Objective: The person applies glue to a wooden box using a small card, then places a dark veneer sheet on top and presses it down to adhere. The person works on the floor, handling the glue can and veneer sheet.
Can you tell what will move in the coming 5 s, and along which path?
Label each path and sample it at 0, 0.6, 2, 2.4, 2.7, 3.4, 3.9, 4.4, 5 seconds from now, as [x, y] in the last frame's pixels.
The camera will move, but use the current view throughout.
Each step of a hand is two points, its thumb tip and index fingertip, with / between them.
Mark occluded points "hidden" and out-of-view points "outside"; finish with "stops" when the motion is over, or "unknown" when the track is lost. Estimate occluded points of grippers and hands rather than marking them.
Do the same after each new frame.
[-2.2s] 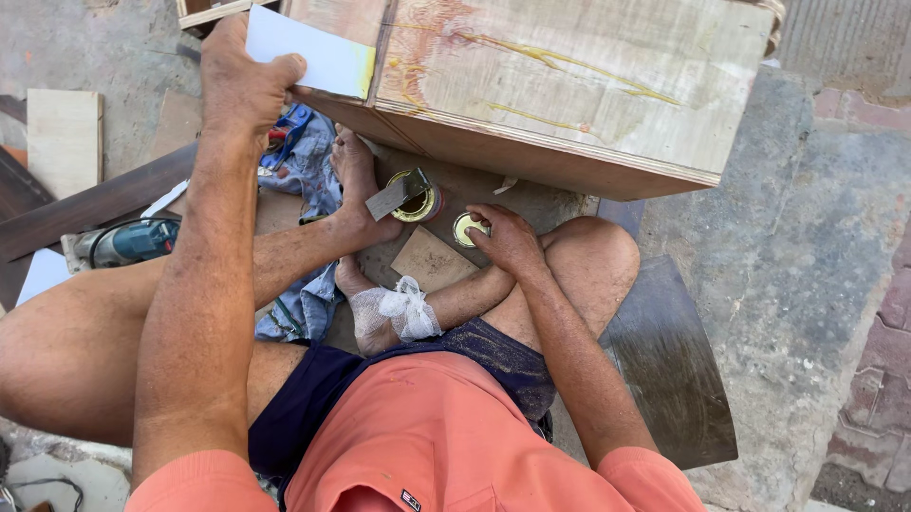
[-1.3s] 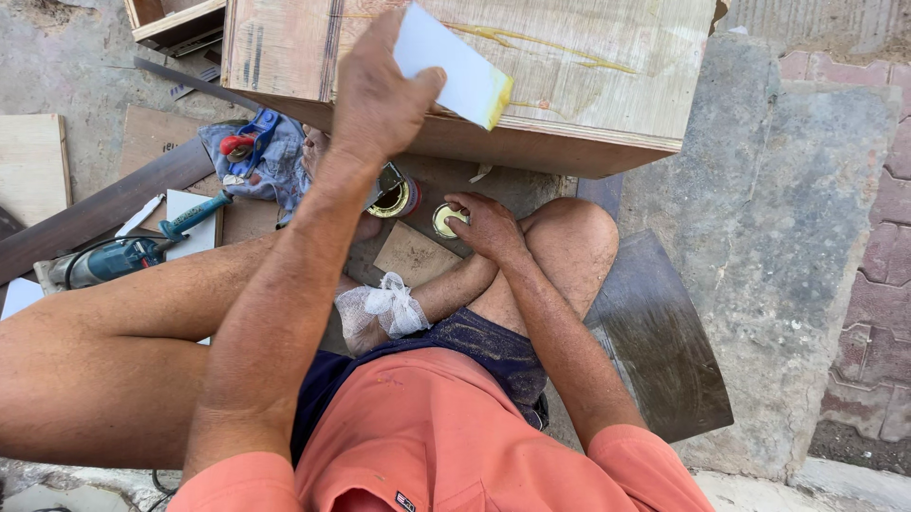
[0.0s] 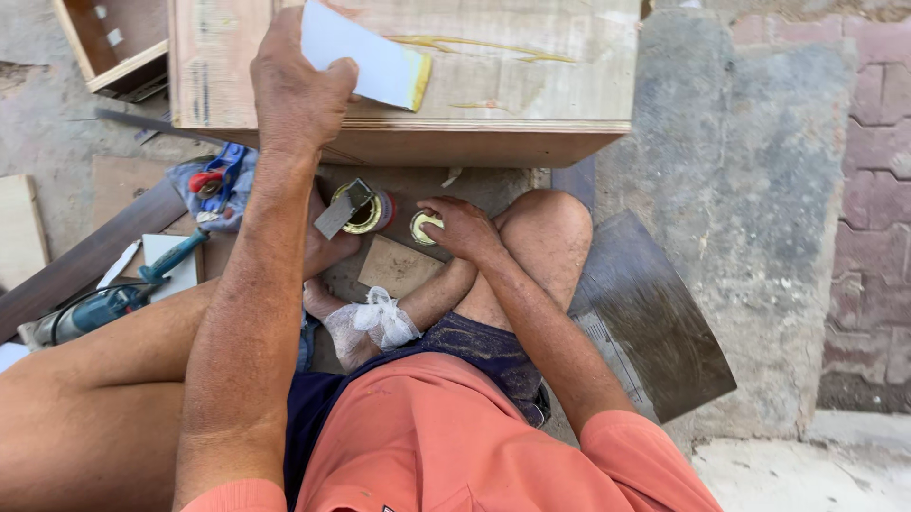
white glue spreader card: [366, 58] [346, 46] [581, 42] [630, 39] [653, 152] [564, 165] [505, 174] [510, 159] [594, 61]
left hand: [344, 60]/[325, 23] [333, 64]/[327, 66] [572, 14]/[558, 6] [630, 11]/[617, 13] [642, 146]/[637, 150] [551, 156]/[557, 158] [480, 170]/[492, 166] [501, 157]/[506, 151] [596, 47]/[585, 24]
right hand: [424, 225]/[421, 202] [425, 231]/[423, 207] [442, 229]/[441, 205] [442, 232]/[442, 209] [442, 236]/[443, 213] [441, 239]/[441, 217] [435, 236]/[433, 213] [428, 241]/[426, 218] [434, 237]/[433, 214]

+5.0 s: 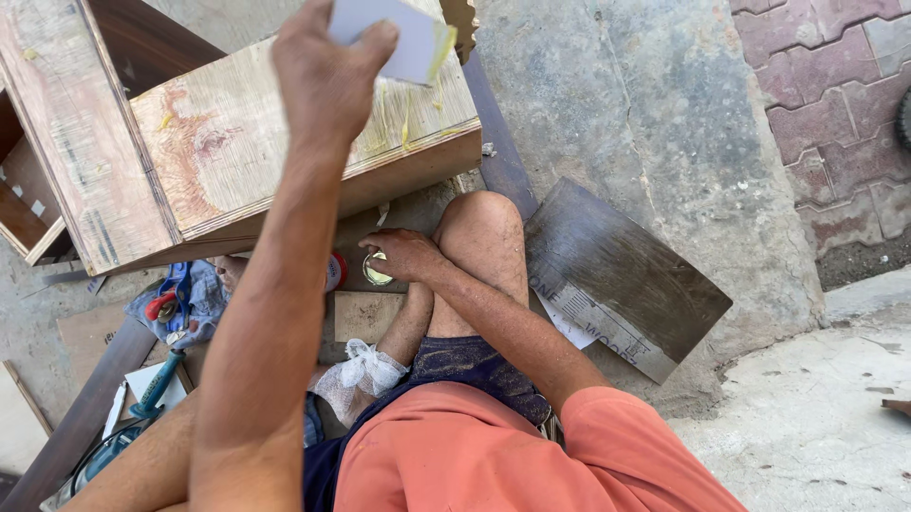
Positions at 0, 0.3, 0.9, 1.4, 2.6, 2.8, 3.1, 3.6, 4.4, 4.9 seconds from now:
white glue spreader card: [394, 36] [365, 33] [121, 96] [111, 120] [144, 126] outside [91, 188] hidden hidden hidden
left hand: [386, 22]/[368, 5] [326, 11]/outside [121, 72]/[64, 47] [81, 135]/[44, 115] [103, 128]/[54, 111] outside [68, 184]/[39, 149] [5, 46]/outside outside unknown
right hand: [370, 263]/[362, 242] [366, 263]/[357, 242] [346, 261]/[340, 238] [350, 260]/[341, 237] [350, 255]/[343, 235] [350, 263]/[339, 243] [391, 243]/[382, 223] [370, 221]/[365, 205] [379, 226]/[380, 210] [377, 223]/[378, 208]

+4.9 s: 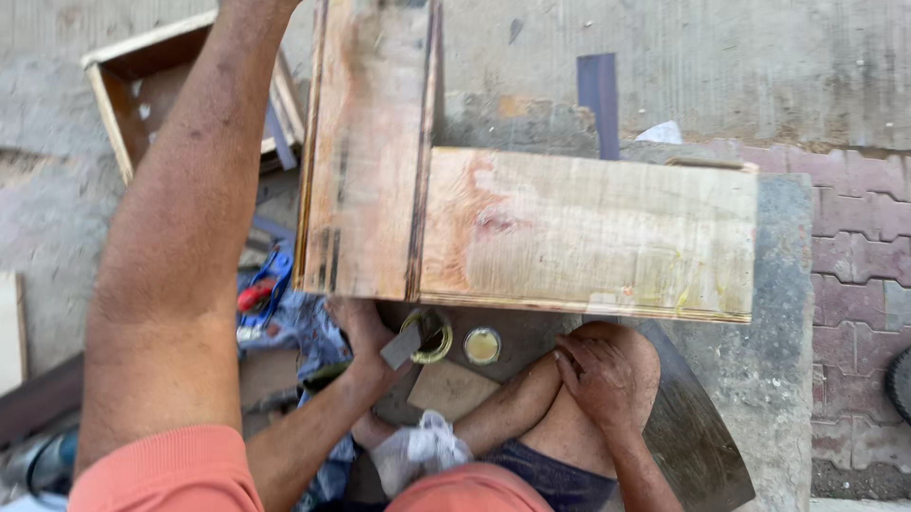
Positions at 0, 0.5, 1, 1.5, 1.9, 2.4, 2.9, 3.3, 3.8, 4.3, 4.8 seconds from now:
white glue spreader card: hidden [340, 160] [283, 239] [215, 330] [299, 384] [394, 390] [386, 308] [512, 315] [647, 322] [699, 343] [357, 307]
right hand: [557, 353]/[561, 337] [565, 363]/[567, 349] [568, 369]/[572, 354] [571, 370]/[574, 355] [572, 380]/[575, 366] [571, 381]/[575, 364] [569, 388]/[574, 370] [565, 394]/[572, 374] [566, 393]/[572, 372] [565, 391]/[570, 370] [564, 385]/[571, 365]

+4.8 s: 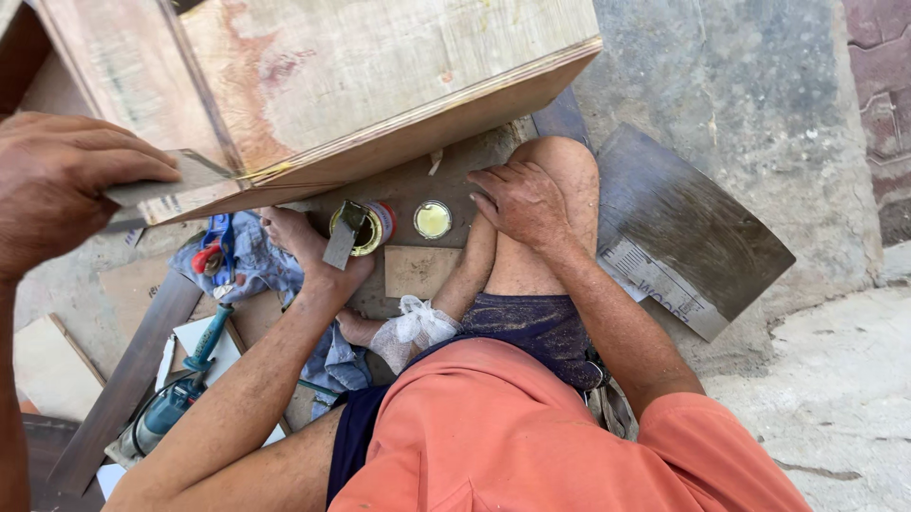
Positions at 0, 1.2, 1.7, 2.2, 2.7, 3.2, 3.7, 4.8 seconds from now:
white glue spreader card: [174, 183] [278, 260] [295, 272] [285, 274] [302, 281] [342, 259] [325, 271] [352, 258]
narrow grey scraper strip: [344, 235] [344, 235] [344, 235] [344, 239] [369, 239] [388, 225] [375, 224] [395, 251]
left hand: [162, 180]/[177, 171] [285, 271]/[273, 258] [294, 283]/[290, 273] [283, 285]/[281, 274] [308, 279]/[301, 271] [345, 282]/[343, 258] [332, 293]/[324, 266] [346, 272]/[339, 260]
right hand: [474, 197]/[474, 175] [486, 198]/[485, 182] [372, 281]/[372, 271] [327, 267]/[329, 267] [381, 260]/[376, 268] [402, 247]/[397, 258] [385, 251]/[382, 260] [418, 277]/[414, 276]

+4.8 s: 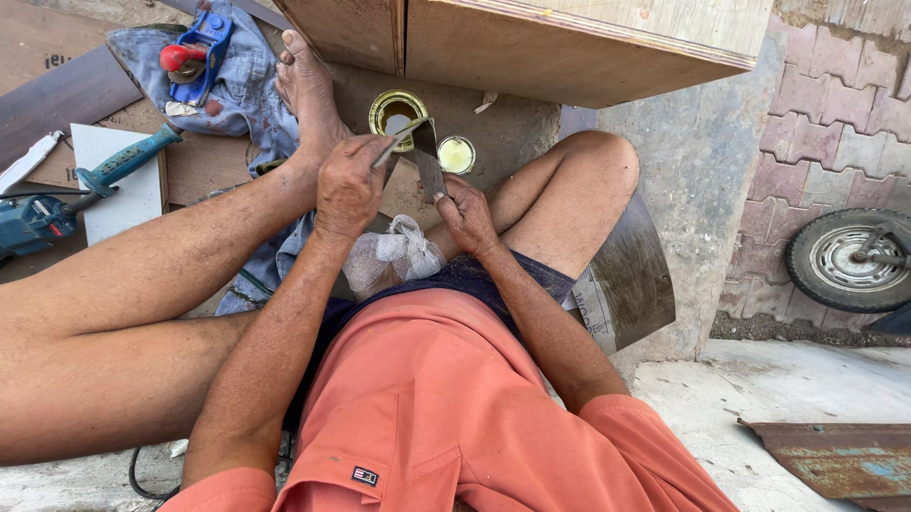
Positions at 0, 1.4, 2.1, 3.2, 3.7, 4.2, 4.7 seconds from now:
white glue spreader card: [400, 141] [322, 107] [333, 114] [377, 139] [289, 106] [258, 95] [186, 59]
narrow grey scraper strip: [428, 159] [422, 140] [431, 146] [425, 167] [422, 136] [270, 87] outside
left hand: [385, 152]/[385, 136] [320, 112]/[309, 105] [330, 123]/[319, 122] [365, 149]/[356, 138] [272, 109]/[272, 104] [243, 108]/[247, 97] [162, 73]/[159, 48]
right hand: [439, 196]/[431, 193] [420, 172]/[410, 177] [426, 177]/[415, 173] [457, 201]/[463, 193] [456, 177]/[466, 175] [327, 135]/[335, 149] [267, 65]/[275, 86]

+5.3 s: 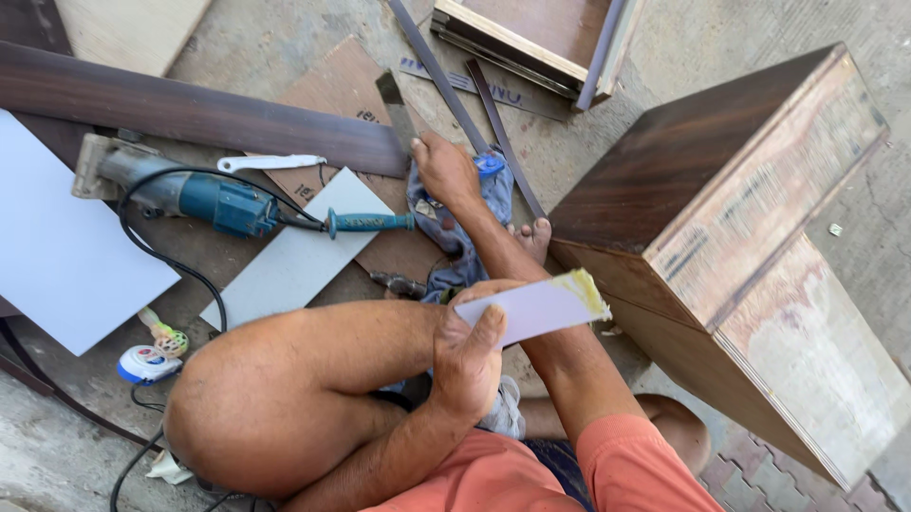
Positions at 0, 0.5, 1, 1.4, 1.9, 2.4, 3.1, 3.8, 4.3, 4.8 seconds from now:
white glue spreader card: [532, 309] [507, 326] [529, 323] [515, 330] [520, 329] [521, 329] [520, 331] [731, 362] [654, 254] [730, 341]
narrow grey scraper strip: [397, 112] hidden hidden hidden hidden [377, 144] stops
round glue can lid: [566, 367] [566, 367] [563, 363] [564, 357] [592, 342] [564, 334] stops
left hand: [495, 314]/[513, 293] [470, 323]/[478, 308] [500, 335]/[508, 317] [496, 334]/[498, 316] [497, 333]/[499, 316] [500, 333]/[501, 315] [499, 333]/[500, 317] [735, 347]/[767, 321] [652, 234]/[707, 213] [738, 332]/[755, 309]
right hand: [414, 141]/[419, 149] [434, 259]/[440, 239] [559, 376]/[605, 355] [555, 364]/[598, 341] [586, 351]/[616, 343] [547, 355]/[585, 340] [523, 347]/[562, 314] [555, 390]/[588, 363] [555, 379]/[581, 354] [554, 375]/[576, 351]

